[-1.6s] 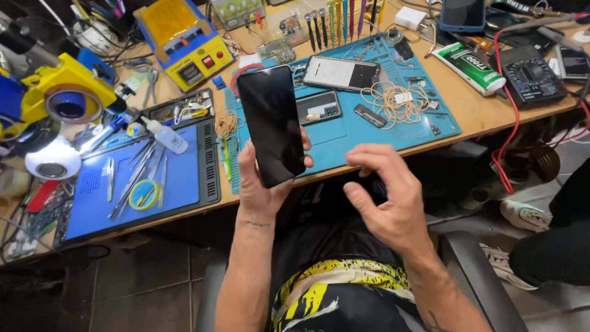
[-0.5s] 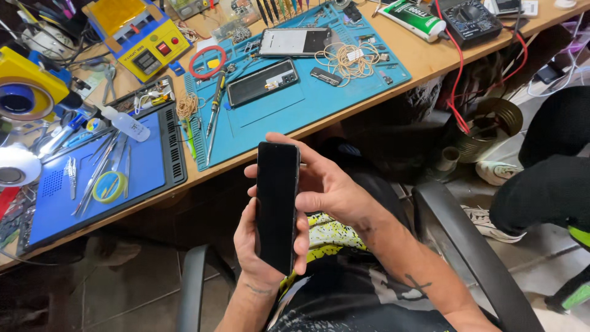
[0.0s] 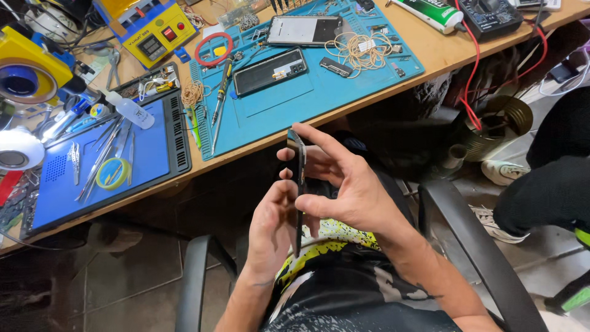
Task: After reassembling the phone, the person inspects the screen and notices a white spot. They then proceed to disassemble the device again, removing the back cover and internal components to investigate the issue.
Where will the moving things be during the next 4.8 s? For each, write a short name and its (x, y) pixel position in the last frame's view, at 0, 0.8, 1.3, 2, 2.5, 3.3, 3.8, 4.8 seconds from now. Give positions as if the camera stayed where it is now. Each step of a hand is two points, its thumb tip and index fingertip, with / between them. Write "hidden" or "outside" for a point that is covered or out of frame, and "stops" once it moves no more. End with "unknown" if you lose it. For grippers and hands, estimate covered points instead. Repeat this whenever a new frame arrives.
black smartphone with open back: (298, 190) (270, 188) (259, 191) (232, 189) (233, 194) (237, 201) (243, 204) (239, 186)
left hand: (273, 213)/(302, 197) (269, 224)/(300, 185) (243, 225)/(297, 186) (220, 214)/(270, 176) (215, 222)/(274, 177) (221, 236)/(275, 182) (231, 237)/(283, 183) (244, 218)/(246, 202)
right hand: (298, 208)/(295, 134) (286, 202)/(280, 149) (283, 206)/(278, 153) (266, 233)/(265, 229) (277, 221)/(264, 228) (284, 258)/(289, 234) (285, 253)/(291, 230) (291, 231)/(287, 218)

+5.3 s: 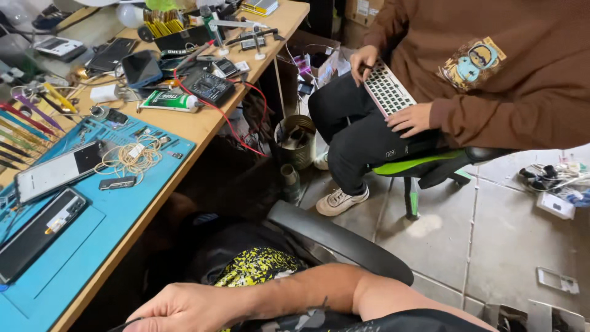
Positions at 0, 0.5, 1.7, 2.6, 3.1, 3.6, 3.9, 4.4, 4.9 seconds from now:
black smartphone with open back: outside outside (49, 148) (74, 176) (76, 185) (64, 190) (83, 193) (73, 193) (101, 192)
left hand: (192, 244)/(184, 246) outside (62, 175)/(41, 186) (29, 204)/(30, 211) (58, 199)/(52, 210) (24, 197)/(24, 207) (28, 196)/(23, 211) (31, 196)/(30, 212) (29, 193)/(30, 209)
right hand: outside (135, 319)/(133, 328) (80, 150)/(67, 147) (71, 152)/(73, 206) (63, 167)/(81, 217) (46, 177)/(76, 212) (75, 176)/(91, 222) (67, 177)/(78, 223) (88, 183)/(110, 193)

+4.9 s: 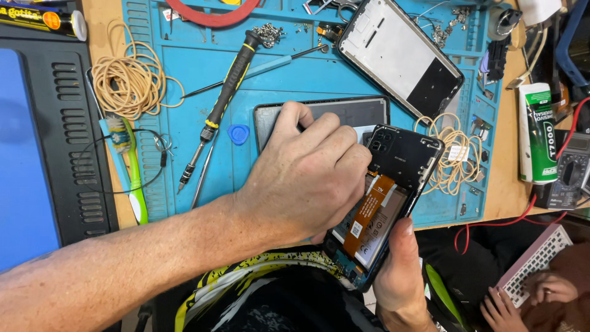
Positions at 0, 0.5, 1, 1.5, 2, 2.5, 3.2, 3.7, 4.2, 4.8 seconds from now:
left hand: (363, 163)/(343, 182) (356, 166)/(354, 188) (343, 180)/(343, 182) (322, 185)/(337, 177) (337, 166)/(335, 176) (347, 156)/(333, 171) (332, 157)/(334, 178) (339, 155)/(336, 182) (351, 187)/(346, 190) (335, 178)/(347, 164)
right hand: (406, 226)/(370, 180) (384, 231)/(354, 183) (405, 218)/(370, 188) (406, 220)/(369, 186) (407, 220)/(333, 222) (409, 227)/(379, 180) (403, 230)/(374, 178) (398, 234)/(380, 176) (373, 245)/(364, 162) (409, 210)/(360, 188)

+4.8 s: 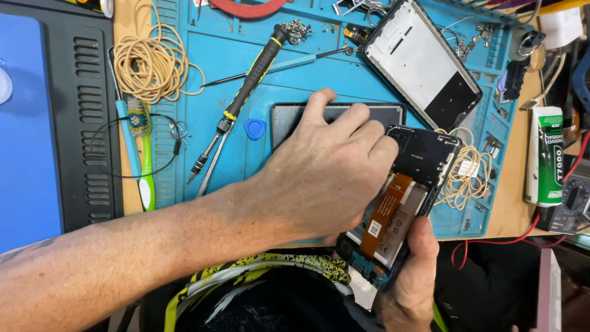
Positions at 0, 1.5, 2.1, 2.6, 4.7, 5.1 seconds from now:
black smartphone with open back: (398, 205) (354, 158) (359, 156) (364, 158) hidden (397, 167)
left hand: (353, 182)/(368, 170) (371, 161)/(360, 148) (371, 134)/(360, 139) (365, 129)/(316, 152) (491, 197)/(475, 203) (415, 171)/(376, 148)
right hand: (425, 221)/(373, 194) (397, 189)/(460, 149) (404, 151)/(433, 108) (362, 172)/(390, 141) (299, 272)/(293, 269) (296, 270)/(299, 283)

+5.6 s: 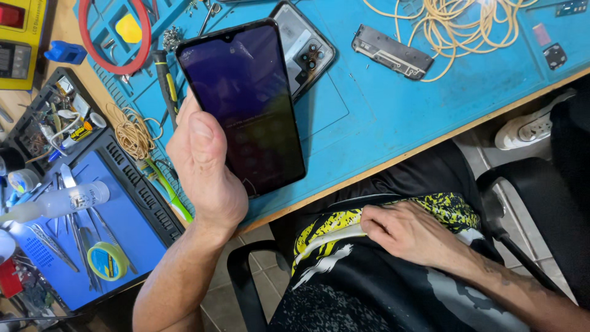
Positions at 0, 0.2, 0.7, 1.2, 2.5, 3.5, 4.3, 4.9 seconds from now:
black smartphone with open back: (245, 109) (245, 108) (247, 110) (247, 112) (230, 111) (237, 105) stops
left hand: (202, 123)/(219, 64) (201, 124)/(221, 64) (202, 125)/(223, 66) (204, 127)/(224, 69) (168, 130)/(243, 127) (172, 121)/(255, 107) (172, 121)/(249, 110) (169, 119)/(244, 120)
right hand: (365, 226)/(375, 235) (366, 225)/(374, 235) (367, 225)/(372, 235) (366, 225)/(373, 235) (317, 190)/(290, 187) (317, 187)/(298, 190) (304, 202)/(299, 152) (302, 199)/(319, 187)

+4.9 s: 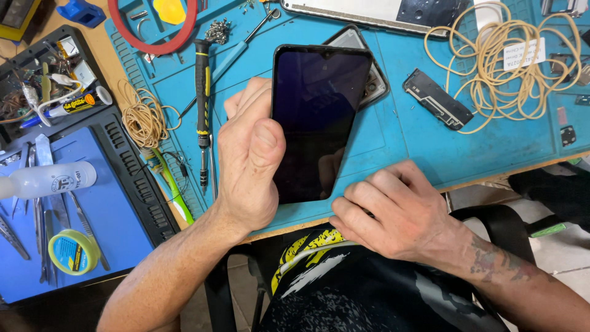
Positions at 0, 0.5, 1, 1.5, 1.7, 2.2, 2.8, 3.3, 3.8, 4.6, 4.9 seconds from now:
left hand: (269, 132)/(302, 135) (270, 136)/(296, 140) (264, 138)/(302, 137) (264, 136)/(287, 147) (264, 136)/(284, 148) (263, 134)/(283, 147) (266, 135)/(296, 140) (264, 135)/(286, 147) (267, 132)/(294, 141) (268, 130)/(305, 127) (268, 132)/(313, 116)
right hand: (328, 219)/(345, 209) (328, 216)/(344, 210) (326, 192)/(293, 165) (345, 210)/(327, 156) (352, 197)/(317, 164) (357, 197)/(319, 168) (341, 229)/(335, 207) (331, 221)/(322, 193) (340, 223)/(333, 217) (339, 216)/(321, 211) (344, 218)/(323, 210)

